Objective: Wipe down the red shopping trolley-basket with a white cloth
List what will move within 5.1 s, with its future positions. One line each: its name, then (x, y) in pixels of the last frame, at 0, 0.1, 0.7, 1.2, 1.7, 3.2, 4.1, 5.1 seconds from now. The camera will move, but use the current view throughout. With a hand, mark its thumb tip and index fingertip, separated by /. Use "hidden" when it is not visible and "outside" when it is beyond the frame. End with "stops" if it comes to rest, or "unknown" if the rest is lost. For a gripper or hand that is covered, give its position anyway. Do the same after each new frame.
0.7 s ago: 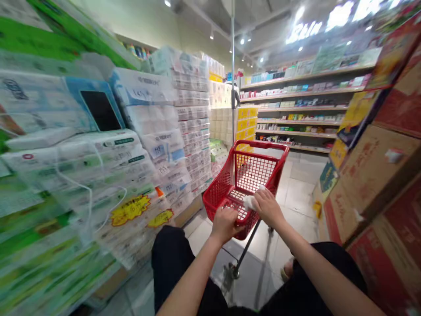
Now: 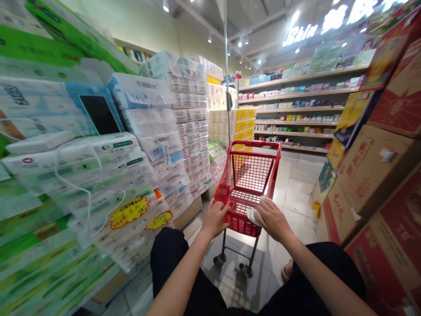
red shopping trolley: (247, 190) (247, 190) (247, 190) (250, 191) (250, 192) (247, 193) (242, 191) (238, 193)
white cloth: (254, 215) (250, 215) (238, 214) (262, 216) (254, 220) (239, 211) (229, 194) (231, 199)
left hand: (234, 222)/(230, 211) (235, 219)/(231, 210) (235, 219)/(236, 204) (246, 226)/(246, 209) (252, 216)/(253, 205) (262, 230)/(262, 223) (244, 202)/(244, 201) (253, 206)/(250, 205)
right hand: (255, 213)/(256, 214) (252, 216)/(254, 216) (239, 217)/(239, 210) (264, 218)/(262, 213) (258, 218)/(250, 207) (266, 218)/(262, 221) (251, 222)/(256, 222) (259, 219)/(263, 223)

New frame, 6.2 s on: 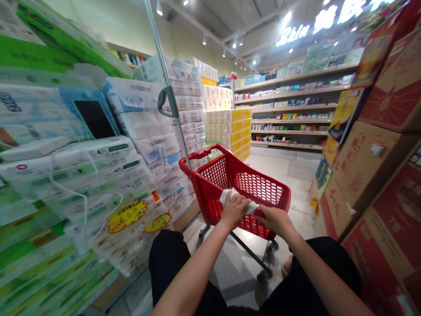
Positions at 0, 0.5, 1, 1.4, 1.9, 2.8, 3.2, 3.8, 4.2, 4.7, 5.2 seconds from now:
white cloth: (237, 201) (234, 198) (233, 197) (215, 194) (238, 204) (239, 209) (222, 196) (220, 200) (223, 200) (224, 206) (231, 208)
left hand: (249, 208)/(253, 202) (243, 205)/(247, 197) (246, 202)/(246, 198) (226, 200)/(230, 193) (255, 209)/(255, 205) (260, 220)/(258, 217) (232, 203)/(233, 201) (231, 211)/(234, 210) (232, 212)/(235, 214) (245, 221)/(242, 209) (238, 218)/(240, 204)
right hand: (256, 216)/(258, 211) (261, 216)/(269, 215) (257, 213)/(262, 208) (256, 212)/(266, 213) (257, 212)/(260, 213) (259, 221)/(257, 223) (244, 226)/(250, 226) (235, 227)/(237, 226) (251, 226)/(258, 219) (249, 216)/(255, 215) (244, 218)/(247, 216)

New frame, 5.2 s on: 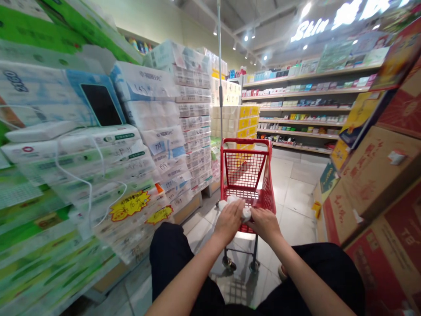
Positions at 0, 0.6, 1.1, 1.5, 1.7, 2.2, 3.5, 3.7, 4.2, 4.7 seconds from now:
red shopping trolley: (247, 188) (245, 188) (241, 187) (238, 187) (240, 187) (239, 188) (241, 187) (241, 187) (240, 188) (237, 186)
white cloth: (236, 206) (238, 213) (228, 216) (234, 213) (238, 217) (220, 210) (262, 201) (261, 202) (255, 209) (246, 204)
left hand: (242, 218)/(245, 203) (243, 219)/(240, 213) (231, 220)/(229, 213) (243, 221)/(240, 215) (240, 223)/(235, 217) (227, 216)/(225, 211) (235, 208)/(232, 215) (235, 208)/(232, 214) (227, 209)/(223, 217) (235, 206)/(236, 208)
right hand: (248, 218)/(252, 216) (245, 220)/(247, 217) (252, 224)/(253, 220) (246, 218)/(244, 218) (245, 221)/(245, 220) (248, 223)/(250, 221) (258, 215)/(255, 209) (257, 217)/(253, 210) (252, 216)/(248, 213) (241, 205)/(240, 206)

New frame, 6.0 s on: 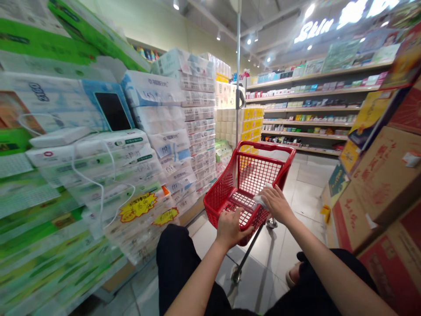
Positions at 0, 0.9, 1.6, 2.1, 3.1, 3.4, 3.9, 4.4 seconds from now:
red shopping trolley: (247, 192) (255, 193) (255, 195) (256, 194) (260, 193) (264, 194) (266, 194) (257, 192)
white cloth: (262, 198) (262, 197) (276, 191) (263, 199) (274, 195) (254, 213) (279, 208) (267, 215)
left hand: (252, 227)/(243, 211) (234, 221)/(235, 207) (236, 212)/(232, 210) (244, 214)/(239, 206) (240, 238)/(232, 224) (245, 234)/(240, 216) (267, 246)/(263, 220) (242, 225)/(235, 213)
right hand: (263, 198)/(258, 195) (258, 200)/(256, 197) (271, 196)/(267, 190) (262, 204)/(258, 198) (273, 200)/(268, 194) (250, 221)/(245, 214) (281, 213)/(273, 204) (266, 229)/(259, 215)

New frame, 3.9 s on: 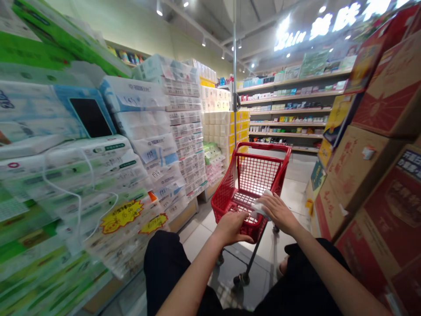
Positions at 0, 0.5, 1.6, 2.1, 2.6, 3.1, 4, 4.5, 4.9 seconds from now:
red shopping trolley: (250, 192) (242, 191) (244, 191) (240, 192) (241, 193) (240, 194) (226, 195) (220, 195) (220, 197)
white cloth: (262, 205) (251, 212) (257, 217) (266, 216) (247, 223) (264, 226) (258, 213) (268, 207) (254, 205)
left hand: (252, 242)/(248, 217) (229, 224)/(222, 213) (240, 221)/(240, 211) (239, 230)/(241, 218) (248, 230)/(246, 213) (247, 222)/(246, 207) (253, 219)/(248, 204) (233, 213)/(229, 204) (232, 203)/(235, 201)
right hand: (264, 209)/(257, 201) (250, 225)/(244, 212) (240, 217)/(241, 216) (271, 222)/(269, 212) (241, 226)/(243, 218) (261, 230)/(263, 224) (255, 216)/(257, 216) (266, 217)/(263, 211) (235, 212)/(234, 197)

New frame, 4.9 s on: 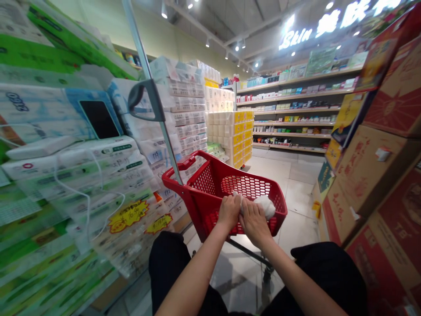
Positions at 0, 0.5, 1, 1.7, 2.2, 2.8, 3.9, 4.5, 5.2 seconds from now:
red shopping trolley: (226, 198) (224, 198) (227, 197) (230, 197) (230, 197) (229, 197) (230, 197) (233, 197) (242, 196)
white cloth: (261, 207) (277, 209) (268, 208) (271, 209) (261, 198) (250, 209) (204, 192) (240, 209) (243, 212)
left hand: (237, 205)/(240, 203) (246, 214)/(241, 202) (235, 210)/(243, 200) (251, 213)/(257, 208) (257, 193)/(254, 189) (262, 215)/(259, 206) (213, 197)/(215, 194) (255, 218)/(255, 212) (257, 221)/(258, 219)
right hand: (241, 214)/(240, 198) (277, 217)/(275, 209) (252, 215)/(242, 204) (271, 221)/(261, 205) (260, 204)/(257, 200) (278, 204)/(272, 207) (274, 209)/(274, 215) (269, 216)/(263, 211) (266, 225)/(262, 209)

